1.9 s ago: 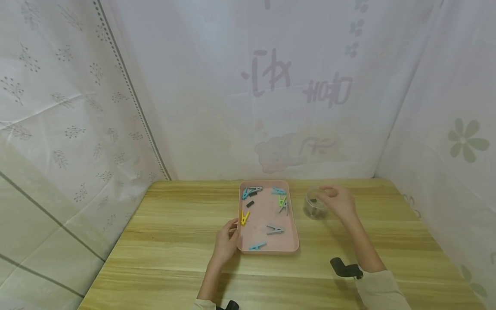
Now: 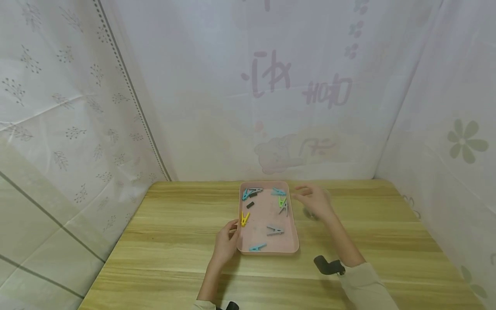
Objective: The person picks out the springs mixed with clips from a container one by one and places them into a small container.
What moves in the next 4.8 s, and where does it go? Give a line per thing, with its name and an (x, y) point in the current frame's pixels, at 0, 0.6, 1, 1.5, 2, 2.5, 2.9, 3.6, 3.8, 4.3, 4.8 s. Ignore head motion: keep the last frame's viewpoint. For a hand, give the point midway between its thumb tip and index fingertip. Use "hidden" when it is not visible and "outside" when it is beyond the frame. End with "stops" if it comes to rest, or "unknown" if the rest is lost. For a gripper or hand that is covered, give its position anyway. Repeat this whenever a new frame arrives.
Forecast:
right hand: (304, 191) (293, 189) (286, 191) (282, 193) (275, 197) (271, 202) (267, 203) (261, 203) (260, 204) (261, 207) (260, 208)

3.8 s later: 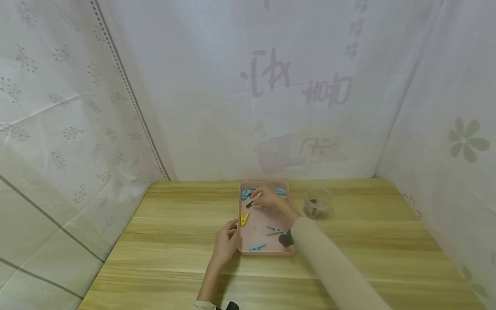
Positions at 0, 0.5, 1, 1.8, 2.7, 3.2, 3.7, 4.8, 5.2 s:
small black spring: (250, 205) (250, 205) (250, 205) (250, 204) (252, 202) (253, 200) (255, 199) (258, 198) (259, 200)

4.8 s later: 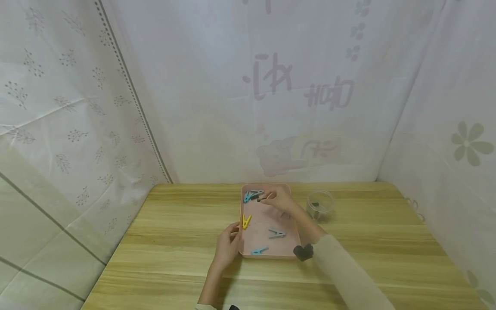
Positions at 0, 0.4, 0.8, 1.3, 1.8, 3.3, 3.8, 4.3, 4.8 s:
small black spring: (260, 201) (261, 202) (264, 203) (268, 201) (275, 199) (295, 197) (301, 197) (308, 197) (314, 197)
right hand: (271, 201) (272, 202) (276, 205) (279, 203) (286, 200) (307, 199) (314, 200) (321, 199) (328, 200)

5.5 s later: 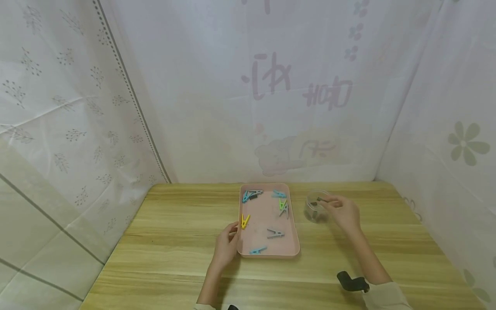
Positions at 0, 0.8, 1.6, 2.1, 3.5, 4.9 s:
right hand: (333, 202) (334, 203) (333, 202) (335, 199) (324, 195) (306, 193)

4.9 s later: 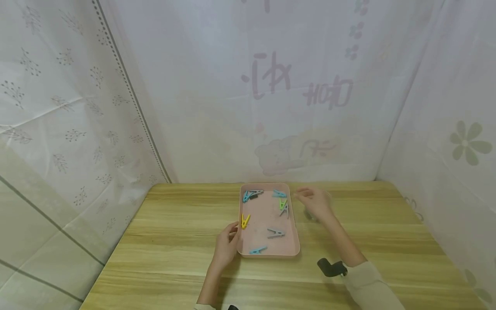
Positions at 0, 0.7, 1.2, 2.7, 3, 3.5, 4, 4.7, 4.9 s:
right hand: (306, 193) (297, 192) (293, 193) (277, 193) (274, 194) (270, 197) (269, 198) stops

